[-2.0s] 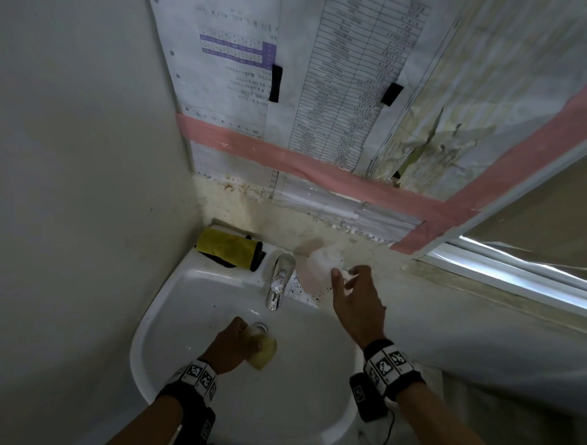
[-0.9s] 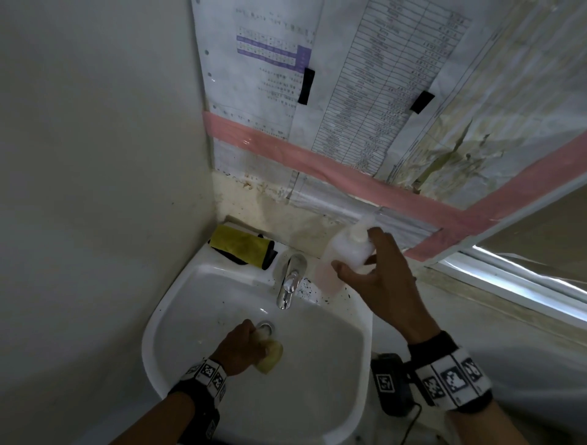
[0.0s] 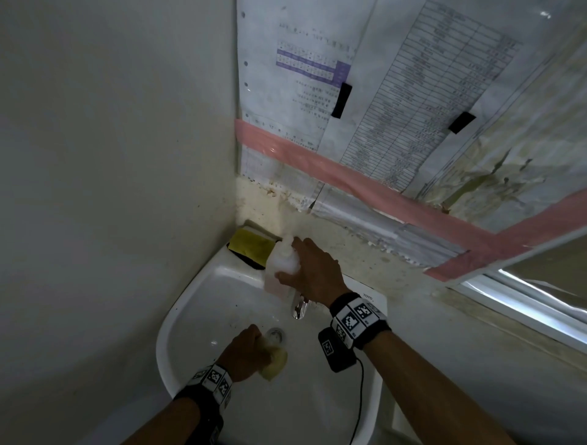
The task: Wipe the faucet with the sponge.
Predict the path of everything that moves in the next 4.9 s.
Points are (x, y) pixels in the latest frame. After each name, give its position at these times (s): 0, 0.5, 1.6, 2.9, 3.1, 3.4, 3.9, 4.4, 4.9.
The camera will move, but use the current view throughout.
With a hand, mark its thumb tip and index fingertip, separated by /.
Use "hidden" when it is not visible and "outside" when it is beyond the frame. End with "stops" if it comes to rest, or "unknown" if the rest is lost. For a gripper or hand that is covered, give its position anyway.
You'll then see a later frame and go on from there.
small pale yellow sponge: (273, 362) (277, 361) (292, 327) (299, 328) (298, 327) (299, 327) (302, 328) (319, 321) (368, 299)
translucent bottle of pink soap: (282, 267) (289, 248) (283, 247) stops
left hand: (272, 357)/(258, 345) (275, 355)/(261, 343) (287, 316)/(274, 315) (299, 317)/(283, 316) (298, 315)/(283, 315) (299, 316)/(284, 314) (300, 318)/(283, 320) (307, 326)/(309, 336) (312, 314)/(306, 292)
right hand: (276, 277)/(289, 244) (285, 254)/(298, 229) (298, 304)/(299, 283) (303, 296)/(299, 275) (301, 297)/(299, 277) (308, 287)/(297, 281) (327, 303)/(329, 296) (313, 318)/(312, 316) (348, 298)/(377, 304)

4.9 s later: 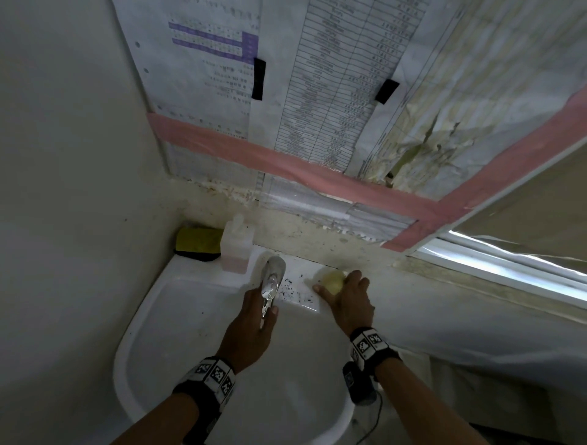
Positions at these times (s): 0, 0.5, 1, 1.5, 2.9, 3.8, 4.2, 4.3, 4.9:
small pale yellow sponge: (333, 282) (336, 278) (331, 305) (332, 312) (330, 282) (316, 300) (322, 277) (312, 294) (303, 297)
left hand: (277, 309)/(269, 287) (272, 307)/(262, 275) (275, 307)/(267, 281) stops
right hand: (313, 285)/(343, 284) (338, 291)/(348, 277) (343, 326)/(339, 303) (346, 333)/(339, 312) (342, 296)/(339, 279) (329, 314)/(325, 295) (334, 291)/(331, 273) (324, 309)/(319, 289) (315, 314)/(309, 295)

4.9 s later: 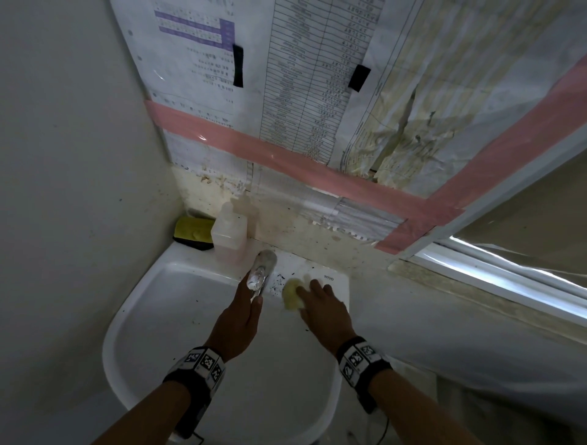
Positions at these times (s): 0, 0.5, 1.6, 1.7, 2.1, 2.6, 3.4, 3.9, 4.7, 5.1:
small pale yellow sponge: (293, 294) (298, 278) (282, 280) (276, 292) (288, 268) (293, 263) (267, 244) (273, 248) (276, 289) (243, 287)
left hand: (261, 300)/(256, 273) (261, 298)/(255, 273) (261, 298)/(255, 272) (261, 298)/(255, 272) (261, 299)/(254, 273) (261, 298)/(254, 271) (259, 299)/(249, 265) (258, 298)/(248, 263) (248, 320)/(251, 287) (241, 313)/(241, 283)
right hand: (304, 311)/(300, 292) (310, 292)/(306, 277) (294, 296)/(288, 279) (290, 307)/(283, 289) (302, 283)/(297, 267) (294, 276)/(303, 264) (283, 249)/(269, 240) (288, 261)/(281, 250) (270, 316)/(271, 291) (238, 331)/(244, 300)

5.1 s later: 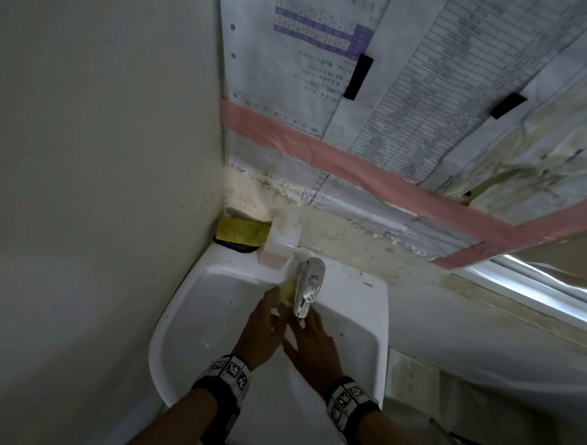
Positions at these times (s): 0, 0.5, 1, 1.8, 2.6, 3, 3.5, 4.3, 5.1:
small pale yellow sponge: (287, 294) (312, 310) (281, 293) (339, 293) (309, 269) (305, 279) (308, 282) (323, 274) (326, 271)
left hand: (286, 321)/(286, 290) (296, 325)/(303, 309) (275, 323)/(274, 282) (286, 314)/(294, 315) (305, 318)/(315, 299) (301, 323)/(314, 301) (296, 324)/(315, 305) (291, 328)/(317, 301) (289, 322)/(318, 306)
right hand: (284, 339)/(288, 307) (301, 348)/(307, 316) (274, 336)/(279, 304) (341, 310)/(346, 279) (310, 283)/(303, 265) (305, 293)/(296, 276) (305, 295)/(296, 282) (318, 281)/(313, 264) (321, 278)/(316, 261)

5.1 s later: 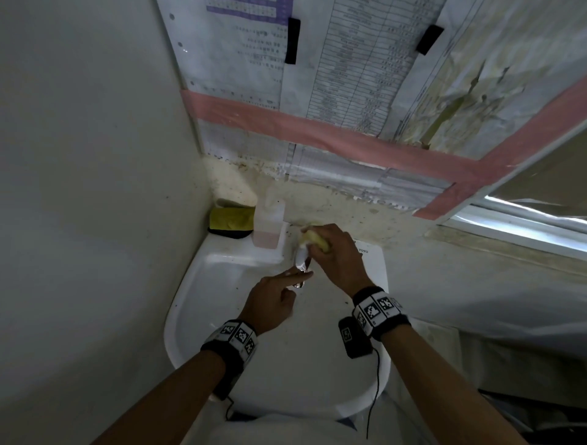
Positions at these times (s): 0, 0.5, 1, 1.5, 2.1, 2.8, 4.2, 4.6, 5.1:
small pale yellow sponge: (315, 239) (317, 240) (319, 238) (325, 245) (318, 255) (318, 251) (312, 272) (308, 283) (314, 267)
left hand: (288, 293)/(313, 273) (287, 292)/(312, 274) (295, 264)/(308, 275) (307, 271)/(308, 247) (298, 291)/(306, 251) (293, 298)/(300, 254) (284, 293)/(298, 253) stops
right hand: (310, 246)/(304, 232) (312, 246)/(309, 233) (320, 248)/(327, 229) (324, 248)/(329, 244) (319, 261)/(325, 257) (320, 256)/(324, 254) (317, 281)/(311, 267) (314, 294)/(308, 280) (318, 277)/(316, 267)

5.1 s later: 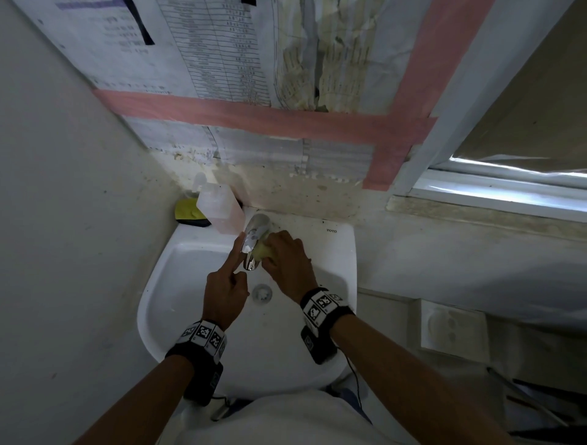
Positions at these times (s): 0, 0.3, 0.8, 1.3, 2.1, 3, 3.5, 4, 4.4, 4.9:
small pale yellow sponge: (263, 250) (266, 245) (266, 252) (264, 263) (266, 260) (229, 251) (238, 237) (242, 235) (239, 241) (239, 244)
left hand: (236, 276)/(239, 236) (236, 276)/(239, 236) (235, 275)/(239, 236) (239, 276)/(238, 236) (240, 277)/(235, 237) (235, 258)/(226, 258) (242, 246)/(238, 238) (240, 250)/(239, 235) (237, 257)/(243, 244) (238, 261)/(242, 240)
right hand: (266, 259)/(267, 249) (262, 252)/(270, 247) (264, 248)/(275, 249) (260, 257)/(274, 263) (263, 250)/(273, 258) (270, 278)/(265, 281) (276, 281)/(266, 285) (274, 286)/(264, 291) (270, 249)/(262, 266) (261, 225)/(251, 249)

